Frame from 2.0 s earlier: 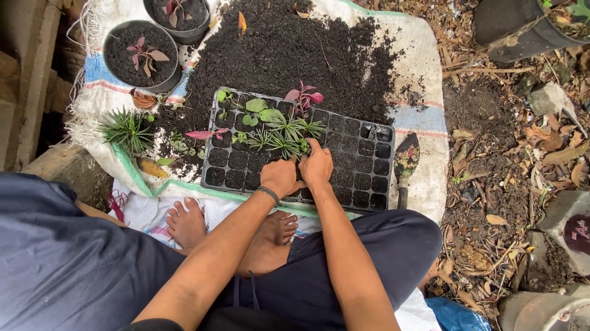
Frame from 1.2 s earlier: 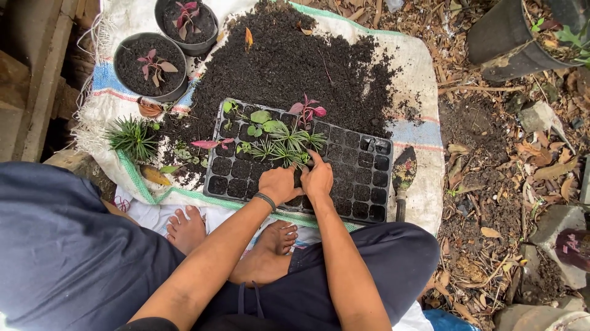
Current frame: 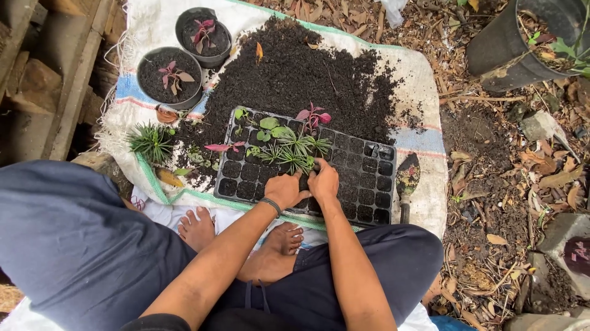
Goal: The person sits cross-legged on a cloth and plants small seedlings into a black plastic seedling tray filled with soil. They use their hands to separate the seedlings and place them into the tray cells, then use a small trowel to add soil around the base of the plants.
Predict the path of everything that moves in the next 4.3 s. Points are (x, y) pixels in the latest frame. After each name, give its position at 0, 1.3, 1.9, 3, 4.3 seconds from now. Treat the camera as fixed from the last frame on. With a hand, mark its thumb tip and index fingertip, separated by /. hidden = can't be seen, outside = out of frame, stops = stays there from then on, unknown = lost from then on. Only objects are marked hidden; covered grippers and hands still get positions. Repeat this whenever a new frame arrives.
broad-leaved green seedling: (195, 156) hidden hidden (174, 130) (184, 91)
left hand: (306, 189)/(297, 171) (187, 121)/(187, 126) (166, 101)/(171, 106) (165, 102)/(167, 102) (189, 88)/(195, 89)
right hand: (312, 173)/(313, 163) (207, 171)/(207, 162) (202, 158)/(204, 148) (186, 132)/(192, 129) (208, 103)/(213, 93)

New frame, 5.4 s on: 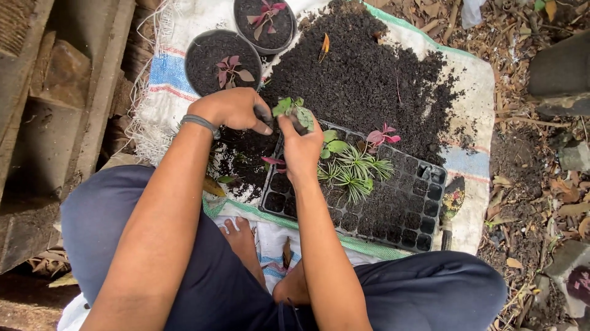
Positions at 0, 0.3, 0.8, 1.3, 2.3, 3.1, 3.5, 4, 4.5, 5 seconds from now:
broad-leaved green seedling: (293, 110) (313, 105) (334, 110) (323, 93) (293, 84) (293, 83) (293, 87) (317, 91) (318, 105) (307, 112)
left hand: (268, 131)/(267, 122) (270, 125)/(270, 119) (267, 136)/(266, 125) (274, 131)/(273, 126) (277, 128)/(277, 123) (275, 127)/(274, 121) (272, 131)/(272, 123) (282, 130)/(283, 127) (280, 127)/(281, 126) (276, 124)/(278, 123)
right hand: (281, 116)/(291, 108) (282, 115)/(290, 109) (300, 116)/(304, 113) (287, 118)/(296, 111) (291, 120)/(297, 114) (287, 123)/(295, 118) (289, 121)/(292, 121) (292, 119)/(298, 118) (289, 121)/(295, 119) (290, 122)/(291, 125)

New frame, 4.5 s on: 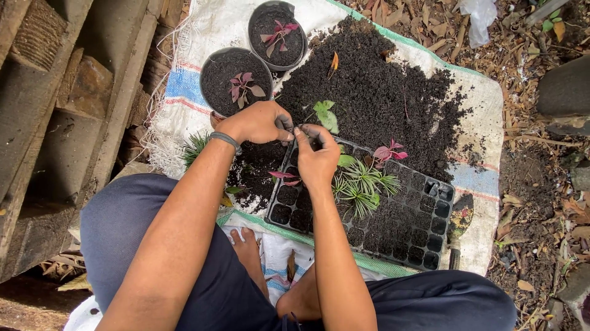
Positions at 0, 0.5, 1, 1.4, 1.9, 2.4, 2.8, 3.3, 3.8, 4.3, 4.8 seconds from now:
broad-leaved green seedling: (324, 115) (313, 122) (310, 137) (315, 143) (333, 148) (334, 147) (335, 124) (387, 191) (394, 193) (399, 201) (397, 201)
left hand: (288, 136)/(288, 135) (284, 133)/(285, 133) (292, 133)/(289, 129) (293, 131)/(299, 134) (306, 136)/(307, 143) (283, 133)/(284, 141) (276, 162)/(276, 152) (366, 218)/(356, 207) (385, 225)/(380, 220) (341, 231)/(341, 216) (312, 225)/(313, 207)
right hand: (296, 130)/(301, 128) (297, 132)/(298, 134) (304, 144)/(304, 133) (309, 151)/(314, 141) (318, 146)/(319, 146) (320, 154)/(323, 153) (322, 157)/(328, 147) (381, 204)/(379, 197) (377, 212)/(376, 207) (386, 221)/(387, 215) (386, 215)/(388, 210)

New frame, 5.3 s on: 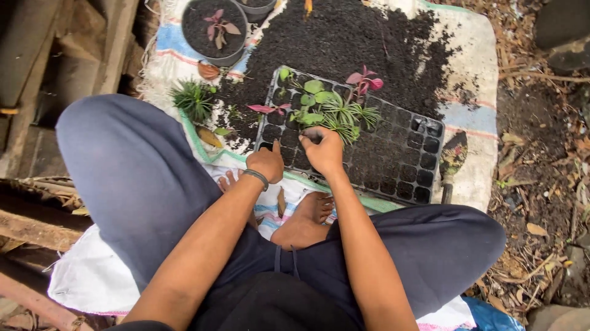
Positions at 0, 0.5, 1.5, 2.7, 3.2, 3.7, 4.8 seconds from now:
broad-leaved green seedling: (311, 118) (278, 129) (273, 129) (269, 138) (269, 143) (262, 143) (270, 141)
left hand: (275, 166)/(274, 142) (280, 171)/(273, 139) (267, 161)/(268, 142) (269, 166)/(271, 153) (268, 164)/(273, 155) (267, 165)/(271, 154) (271, 164)/(274, 158)
right hand: (302, 139)/(304, 134) (280, 141)/(281, 134) (281, 139)/(277, 133) (281, 145)/(282, 142) (282, 148)/(282, 145) (280, 148)/(279, 140) (282, 152)/(282, 149)

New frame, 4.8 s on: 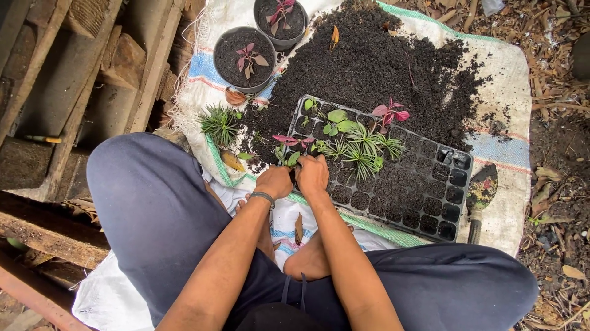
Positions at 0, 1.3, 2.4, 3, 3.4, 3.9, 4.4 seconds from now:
broad-leaved green seedling: (287, 157) (285, 160) (293, 153) (278, 159) (287, 150) (288, 155) (272, 146)
left hand: (286, 180)/(290, 173) (284, 183)/(282, 179) (290, 190)/(290, 168) (289, 187)/(287, 170) (292, 184)/(290, 164) (291, 181)/(290, 173) (256, 154)/(257, 153)
right hand: (298, 168)/(298, 164) (299, 166)/(297, 159) (298, 165)/(302, 163) (302, 168)/(303, 163) (297, 164)/(299, 161) (298, 163)/(300, 159) (280, 155)/(274, 145)

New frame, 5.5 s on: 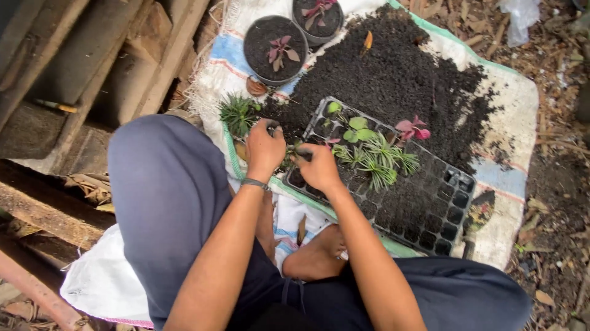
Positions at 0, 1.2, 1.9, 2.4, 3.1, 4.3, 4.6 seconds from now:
small narrow-leaved green seedling: (292, 152) (341, 159) (342, 163) (343, 163) (323, 172) stops
left hand: (275, 130)/(275, 124) (317, 194)/(321, 176) (316, 188)/(321, 172) (315, 190)/(319, 174) (314, 201)/(312, 181) (309, 197)/(317, 175) (314, 200)/(318, 179)
right hand: (295, 160)/(295, 151) (344, 174)/(345, 166) (348, 176)/(350, 167) (350, 176)/(351, 165) (327, 183)/(326, 173) (331, 184)/(328, 175) (332, 184)/(332, 172)

